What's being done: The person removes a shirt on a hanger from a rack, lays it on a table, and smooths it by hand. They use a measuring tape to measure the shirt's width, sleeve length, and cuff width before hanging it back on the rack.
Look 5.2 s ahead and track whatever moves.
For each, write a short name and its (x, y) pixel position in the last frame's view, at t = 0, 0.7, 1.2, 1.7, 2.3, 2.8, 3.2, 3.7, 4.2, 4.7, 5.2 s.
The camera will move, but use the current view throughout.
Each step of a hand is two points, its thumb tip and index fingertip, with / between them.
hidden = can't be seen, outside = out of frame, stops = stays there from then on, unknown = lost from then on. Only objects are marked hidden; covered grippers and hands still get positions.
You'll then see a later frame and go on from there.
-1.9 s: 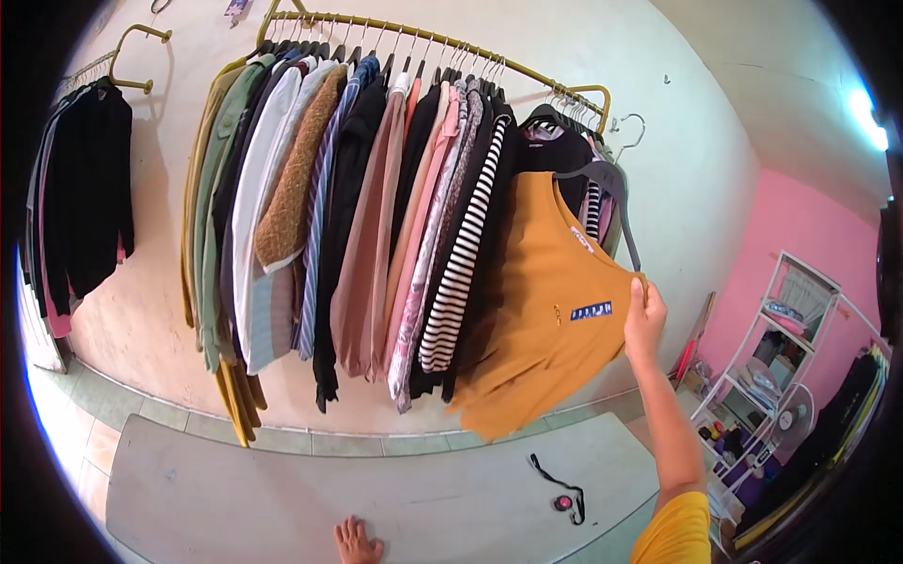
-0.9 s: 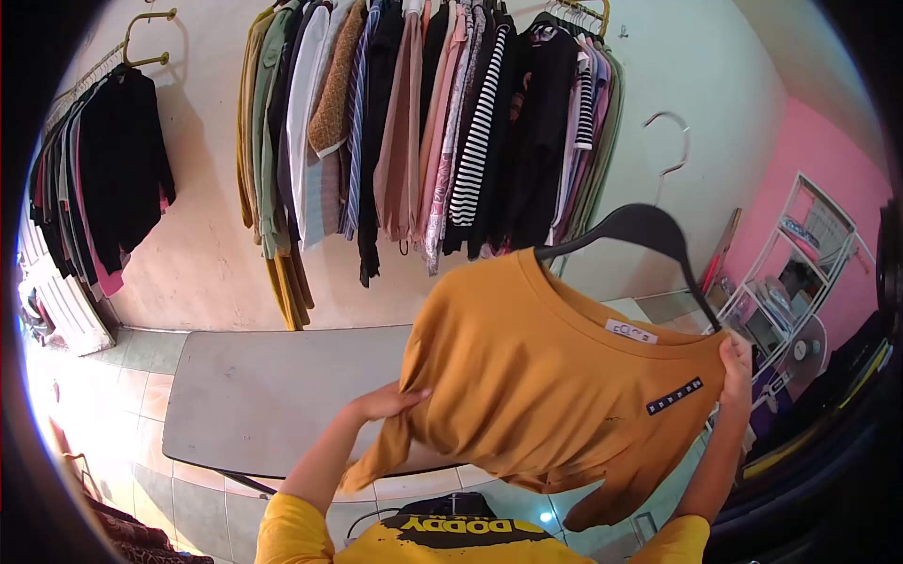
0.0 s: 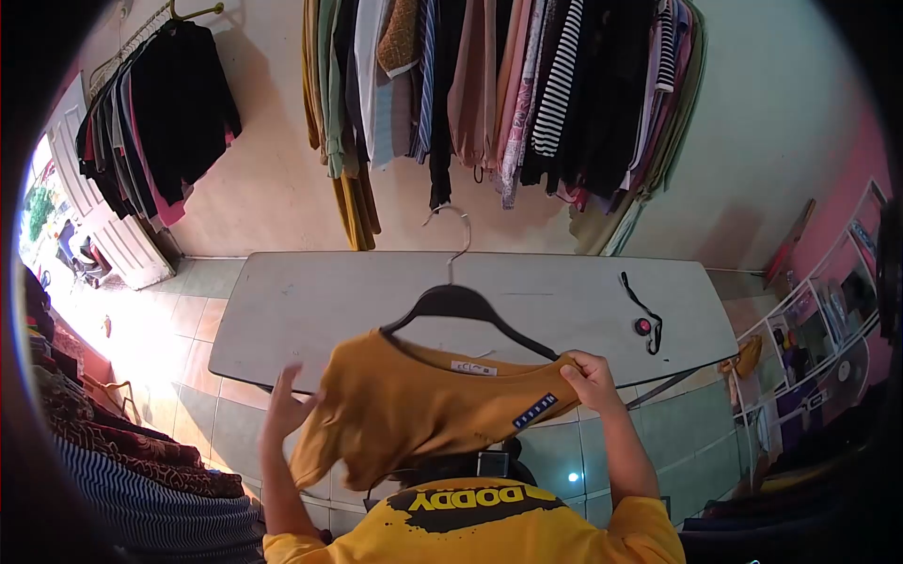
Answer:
mustard long-sleeve shirt on black hanger: (437, 406) (485, 390) (466, 390) (481, 367) (501, 336) (494, 325) (485, 322) (478, 324) (479, 332) stops
left hand: (315, 392)/(300, 367) (427, 351)/(417, 343) (396, 312)/(383, 307) (371, 291)/(362, 291) (430, 284)/(418, 282) (426, 285)/(418, 286) (420, 282)/(422, 269) (394, 376)/(370, 363) (400, 386)/(391, 379) (304, 319)/(307, 325) (289, 327)/(294, 325)
right hand: (563, 367)/(557, 365) (566, 368)/(576, 358) (568, 402)/(570, 389) (632, 374)/(639, 374) (632, 298)/(640, 285) (554, 267)/(558, 267) (527, 266)/(534, 261) (521, 334)/(536, 312) (520, 335)/(536, 316) unknown

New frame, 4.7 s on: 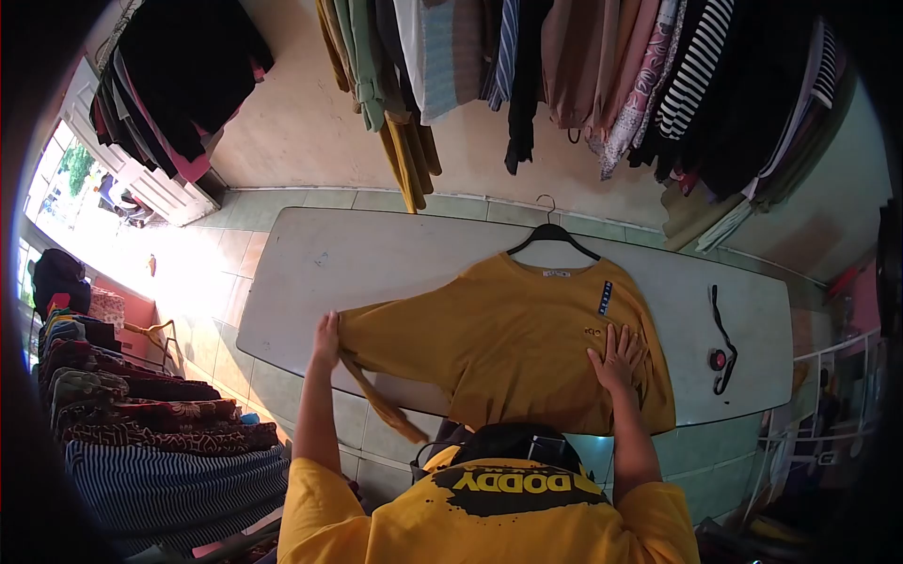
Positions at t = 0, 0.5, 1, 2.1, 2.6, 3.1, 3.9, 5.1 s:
mustard long-sleeve shirt on black hanger: (536, 350) (538, 345) (539, 341) (539, 319) (540, 329) (542, 335) (538, 343) (539, 342)
left hand: (336, 310)/(341, 312) (319, 315)/(325, 312) (479, 321)/(460, 294) (322, 340)/(315, 335) (432, 403)/(423, 401) (441, 405)/(439, 402) (438, 417)/(433, 416) (454, 420)/(451, 425)

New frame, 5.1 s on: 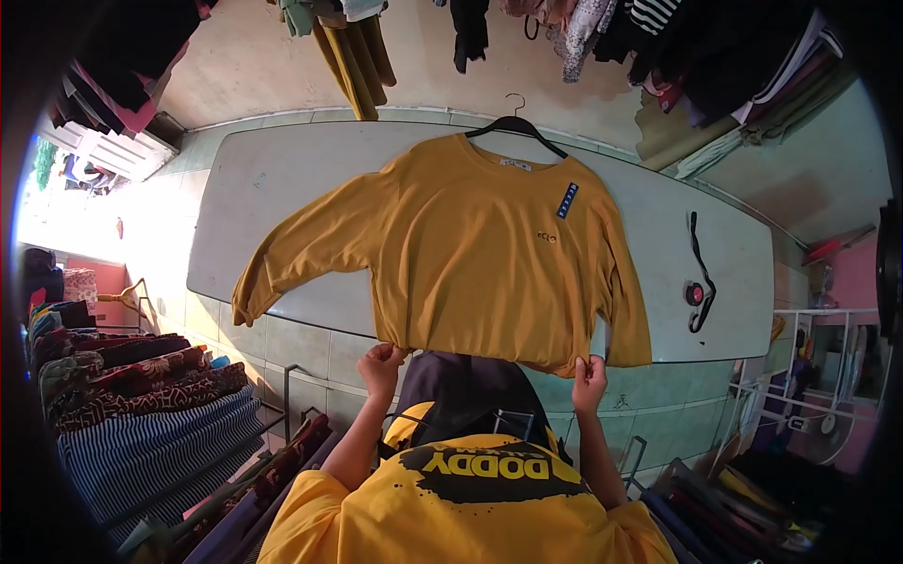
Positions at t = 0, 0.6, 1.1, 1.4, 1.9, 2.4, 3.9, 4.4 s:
left hand: (397, 345)/(396, 351) (343, 346)/(348, 347) (376, 270)/(367, 245) (357, 226)/(349, 205) (373, 311)/(364, 313) (369, 318)/(365, 309) (357, 338)/(352, 342) (334, 281)/(323, 257)
right hand: (580, 359)/(584, 361) (606, 362)/(610, 366) (615, 311)/(627, 290) (644, 264)/(652, 246) (607, 330)/(616, 328) (624, 329)/(632, 328) (604, 369)/(609, 366) (646, 331)/(661, 315)

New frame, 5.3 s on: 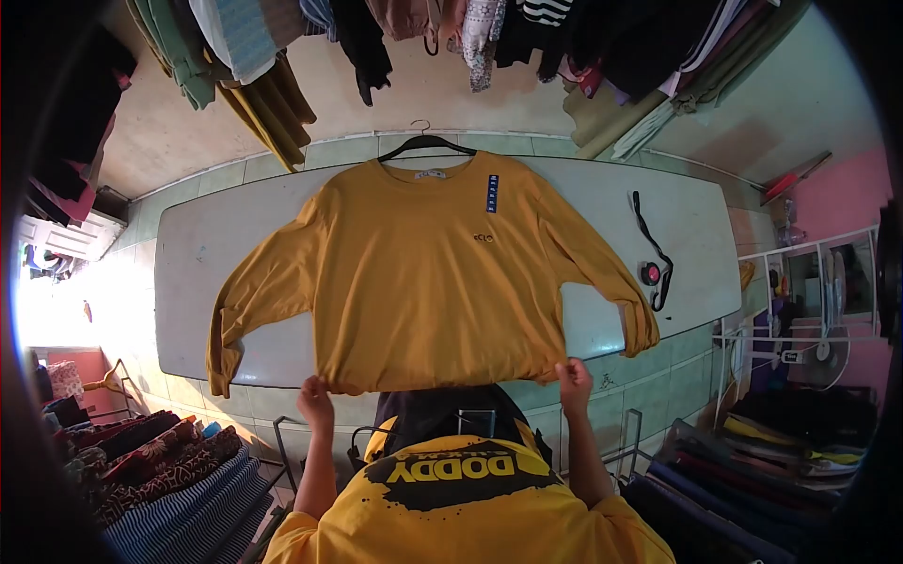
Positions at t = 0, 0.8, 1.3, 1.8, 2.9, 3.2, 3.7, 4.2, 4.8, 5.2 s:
pink and black tape measure with strap: (650, 274) (650, 274) (650, 274) (719, 325) (431, 341) (488, 314) (561, 296) (588, 291) (583, 289) (500, 327)
left hand: (322, 380)/(319, 380) (351, 325)/(331, 296) (345, 334)/(323, 306) (342, 346)/(318, 315) (408, 347)/(409, 345) (311, 326)/(310, 329) (311, 324)/(306, 327) (310, 321)/(305, 325) (309, 317)/(311, 320) (368, 329)/(354, 310)
right hand: (553, 367)/(561, 367) (538, 290)/(561, 265) (627, 273)/(640, 257) (720, 315)/(720, 312) (416, 349)/(417, 337) (475, 318)/(477, 311) (550, 295)/(552, 291) (579, 291)/(579, 287) (573, 289)/(575, 276) (487, 331)/(490, 303)

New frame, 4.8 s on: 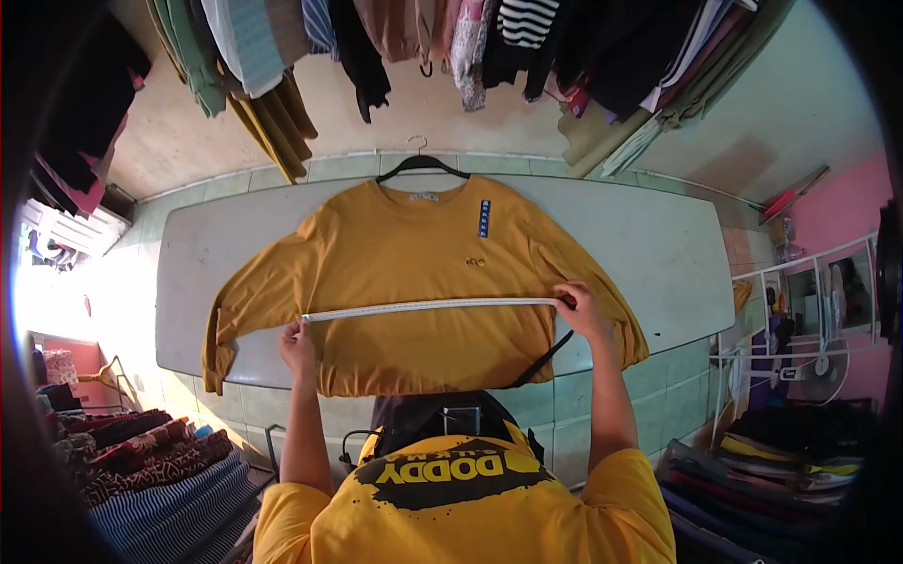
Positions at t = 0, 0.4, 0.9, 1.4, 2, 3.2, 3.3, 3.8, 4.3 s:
pink and black tape measure with strap: (566, 300) (482, 337) (543, 341) (585, 286) (552, 254) (471, 242) (499, 227) (561, 217) (563, 222)
left hand: (303, 320)/(304, 324) (356, 332)/(344, 314) (350, 362)/(333, 341) (290, 273)/(277, 255) (306, 260)/(303, 240) (310, 237)/(307, 239) stops
right hand: (556, 301)/(558, 288) (469, 338)/(474, 311) (534, 353)/(537, 323) (572, 287)/(584, 264) (541, 262)/(548, 227) (460, 244)/(466, 240) (489, 229)/(492, 227) (552, 226)/(553, 225) (552, 230)/(553, 228)

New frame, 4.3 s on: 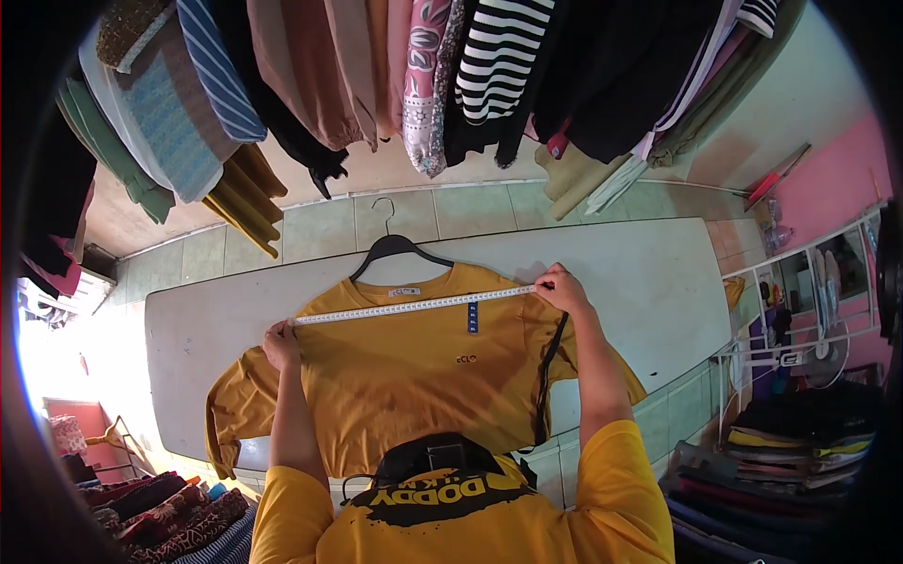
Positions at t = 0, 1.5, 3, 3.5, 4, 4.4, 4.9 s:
mustard long-sleeve shirt on black hanger: (415, 376) (410, 396) (418, 385) stops
pink and black tape measure with strap: (546, 286) (525, 421) (532, 316) (538, 311) (541, 309) (668, 356) (641, 449)
left hand: (286, 321)/(283, 323) (351, 443)/(316, 413) (450, 290)/(443, 290) (451, 289)/(445, 289) (459, 289)/(437, 282) (528, 343)/(528, 309) (525, 336)/(522, 304)
right hand: (536, 289)/(536, 285) (516, 448)/(527, 413) (525, 313)/(526, 310) (531, 311)/(533, 308) (530, 309)/(539, 290) (684, 342)/(673, 330) (635, 430)/(645, 416)

